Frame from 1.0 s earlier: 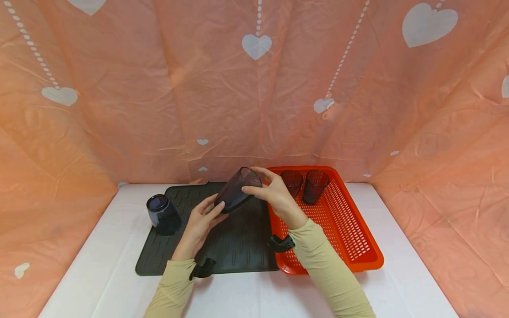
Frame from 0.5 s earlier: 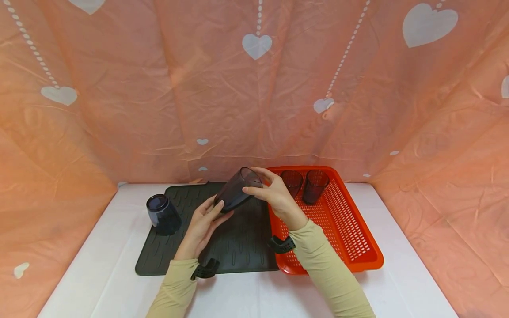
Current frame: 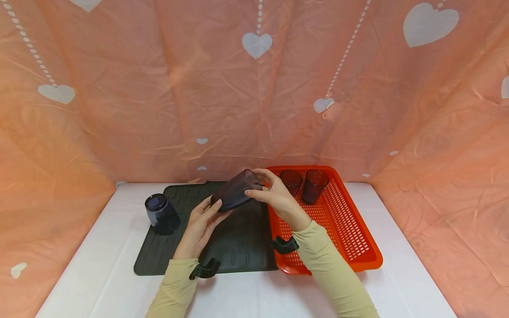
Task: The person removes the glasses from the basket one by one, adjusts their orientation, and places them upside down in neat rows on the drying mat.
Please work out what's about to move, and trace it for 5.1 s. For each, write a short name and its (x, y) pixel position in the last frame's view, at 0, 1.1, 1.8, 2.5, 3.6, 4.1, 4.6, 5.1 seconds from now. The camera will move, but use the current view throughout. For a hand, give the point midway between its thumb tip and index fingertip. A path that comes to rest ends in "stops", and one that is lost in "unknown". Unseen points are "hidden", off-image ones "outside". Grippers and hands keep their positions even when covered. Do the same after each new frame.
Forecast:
dark translucent drinking glass: (237, 191) (231, 196) (220, 200) (212, 203) (201, 209) (197, 213) (194, 213) (189, 213)
left hand: (218, 197) (211, 198) (199, 201) (189, 204) (182, 206) (180, 204) (178, 204) (175, 203)
right hand: (246, 181) (248, 191) (254, 188) (266, 185) (292, 185) (303, 182) (312, 182) (319, 181)

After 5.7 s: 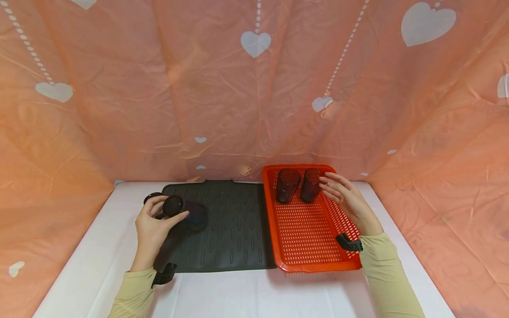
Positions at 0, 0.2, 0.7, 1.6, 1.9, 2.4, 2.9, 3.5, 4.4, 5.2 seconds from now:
left hand: (173, 205) (175, 205) (176, 205) (180, 204) (182, 203) stops
right hand: (325, 177) (325, 177) (329, 175) (332, 174) (333, 173) (335, 172) (332, 173) (331, 170) (330, 166) (325, 166)

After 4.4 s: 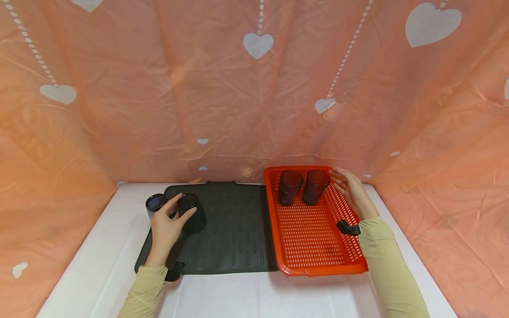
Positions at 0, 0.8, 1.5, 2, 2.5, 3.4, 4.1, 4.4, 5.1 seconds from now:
right hand: (333, 168) (328, 168) (319, 174) (316, 177) (314, 178) (314, 180) (315, 180) (316, 181) (319, 181)

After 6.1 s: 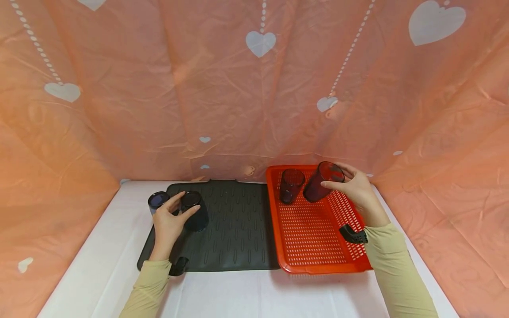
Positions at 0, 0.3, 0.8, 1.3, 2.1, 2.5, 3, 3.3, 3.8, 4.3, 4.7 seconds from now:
dark translucent drinking glass: (324, 182) (320, 178) (308, 175) (294, 179) (279, 181) (272, 182) (264, 184) (258, 186) (251, 190) (246, 191) (244, 192)
right hand: (326, 172) (324, 168) (315, 167) (303, 170) (290, 172) (284, 173) (277, 176) (272, 177) (265, 180) (260, 181) (257, 182)

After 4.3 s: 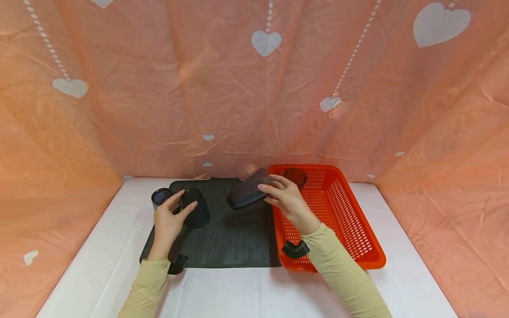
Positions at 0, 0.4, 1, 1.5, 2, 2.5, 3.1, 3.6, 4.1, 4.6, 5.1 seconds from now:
left hand: (186, 196) (185, 199) (186, 205) (197, 198) (211, 196) (221, 196) (227, 195) (229, 193) (228, 192) (226, 193) (223, 193)

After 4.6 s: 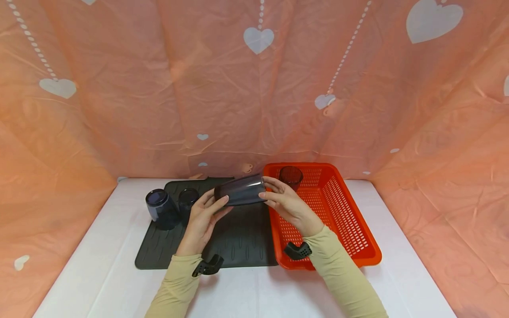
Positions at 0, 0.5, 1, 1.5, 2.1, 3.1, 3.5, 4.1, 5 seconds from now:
dark translucent drinking glass: (241, 191) (239, 193) (237, 195) (229, 196) (219, 200) (216, 201) (216, 203) stops
left hand: (221, 193) (218, 193) (215, 194) (206, 193) (202, 194) (204, 195) (207, 196) (209, 197) (213, 198)
right hand: (259, 186) (258, 189) (258, 191) (265, 185) (283, 183) (293, 186) (298, 185) (305, 183) (313, 178)

